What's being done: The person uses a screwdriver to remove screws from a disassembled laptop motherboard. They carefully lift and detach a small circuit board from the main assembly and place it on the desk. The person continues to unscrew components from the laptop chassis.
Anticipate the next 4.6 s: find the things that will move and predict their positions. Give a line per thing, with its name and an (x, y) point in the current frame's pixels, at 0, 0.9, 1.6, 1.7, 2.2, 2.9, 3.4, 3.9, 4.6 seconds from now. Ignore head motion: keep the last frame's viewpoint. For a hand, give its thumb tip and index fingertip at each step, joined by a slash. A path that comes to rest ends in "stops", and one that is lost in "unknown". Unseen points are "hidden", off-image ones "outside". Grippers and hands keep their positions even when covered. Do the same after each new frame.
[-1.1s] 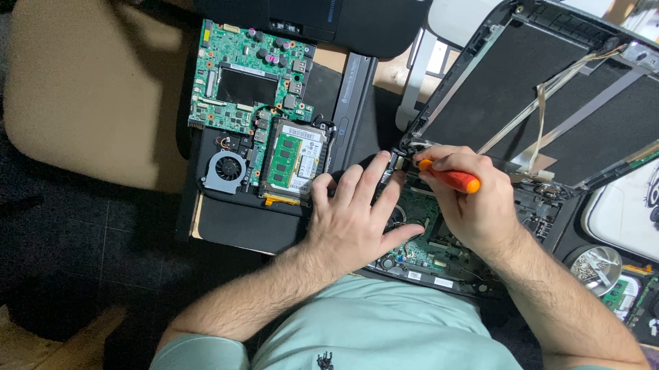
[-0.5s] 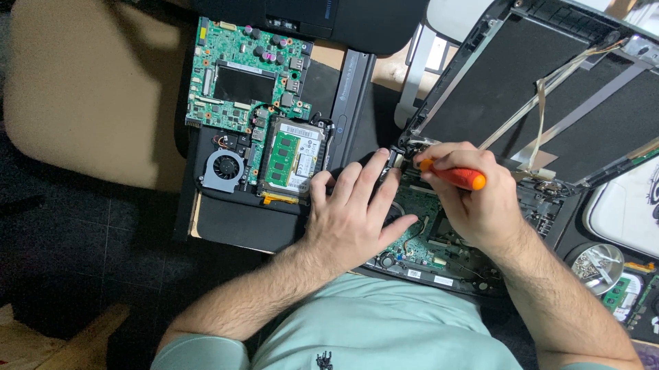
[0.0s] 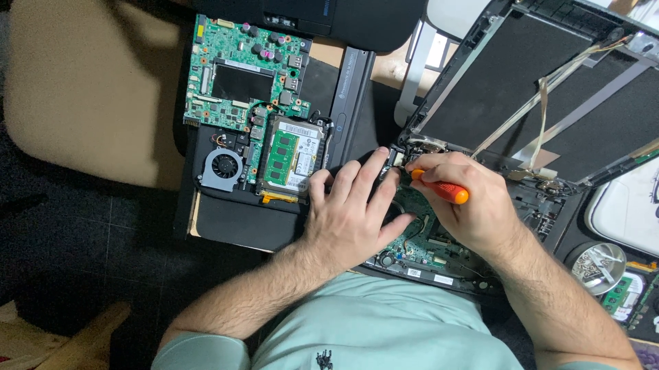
red and orange screwdriver: (438, 187) (461, 172) (460, 177) (462, 176) (470, 174) (470, 176) (471, 180) (457, 177) (452, 176)
left hand: (412, 212)/(393, 173) (426, 211)/(404, 159) (426, 207)/(405, 163) (425, 206)/(407, 162) (431, 208)/(415, 162) (425, 206)/(416, 162) (409, 193)/(407, 153) (398, 178)/(404, 167) (397, 180)/(410, 169)
right hand: (415, 183)/(425, 177) (434, 167)/(454, 159) (433, 170)/(450, 166) (433, 171)/(452, 166) (439, 171)/(456, 163) (439, 171)/(454, 168) (438, 175)/(474, 170) (432, 170)/(460, 168) (430, 168)/(456, 166)

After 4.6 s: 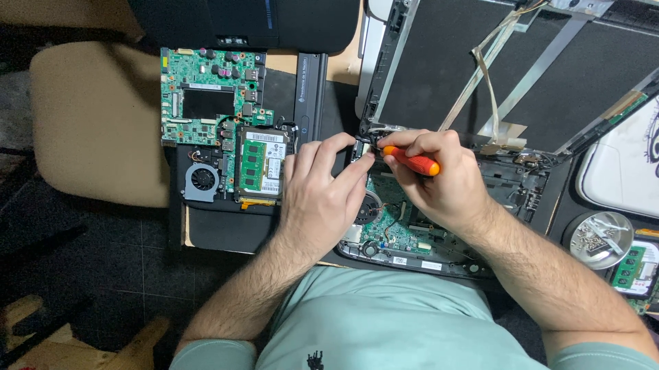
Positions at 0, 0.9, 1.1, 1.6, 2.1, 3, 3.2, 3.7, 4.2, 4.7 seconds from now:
red and orange screwdriver: (410, 160) (444, 152) (455, 149) (525, 264) (463, 266) (454, 273) (442, 273) (445, 274) (443, 276) (450, 276)
left hand: (359, 171)/(370, 159) (351, 155)/(351, 146) (346, 174)/(346, 167) (355, 238)/(348, 240) (370, 264)/(356, 254) (360, 254)/(351, 258) (362, 253)/(355, 257) (359, 245)/(355, 246) stops
right hand: (390, 155)/(409, 150) (414, 148)/(445, 139) (426, 151)/(450, 127) (503, 262)/(520, 249) (445, 261)/(491, 262) (437, 268)/(466, 275) (452, 304)/(440, 277) (462, 286)/(441, 280) (461, 290)/(436, 249) (450, 293)/(450, 264)

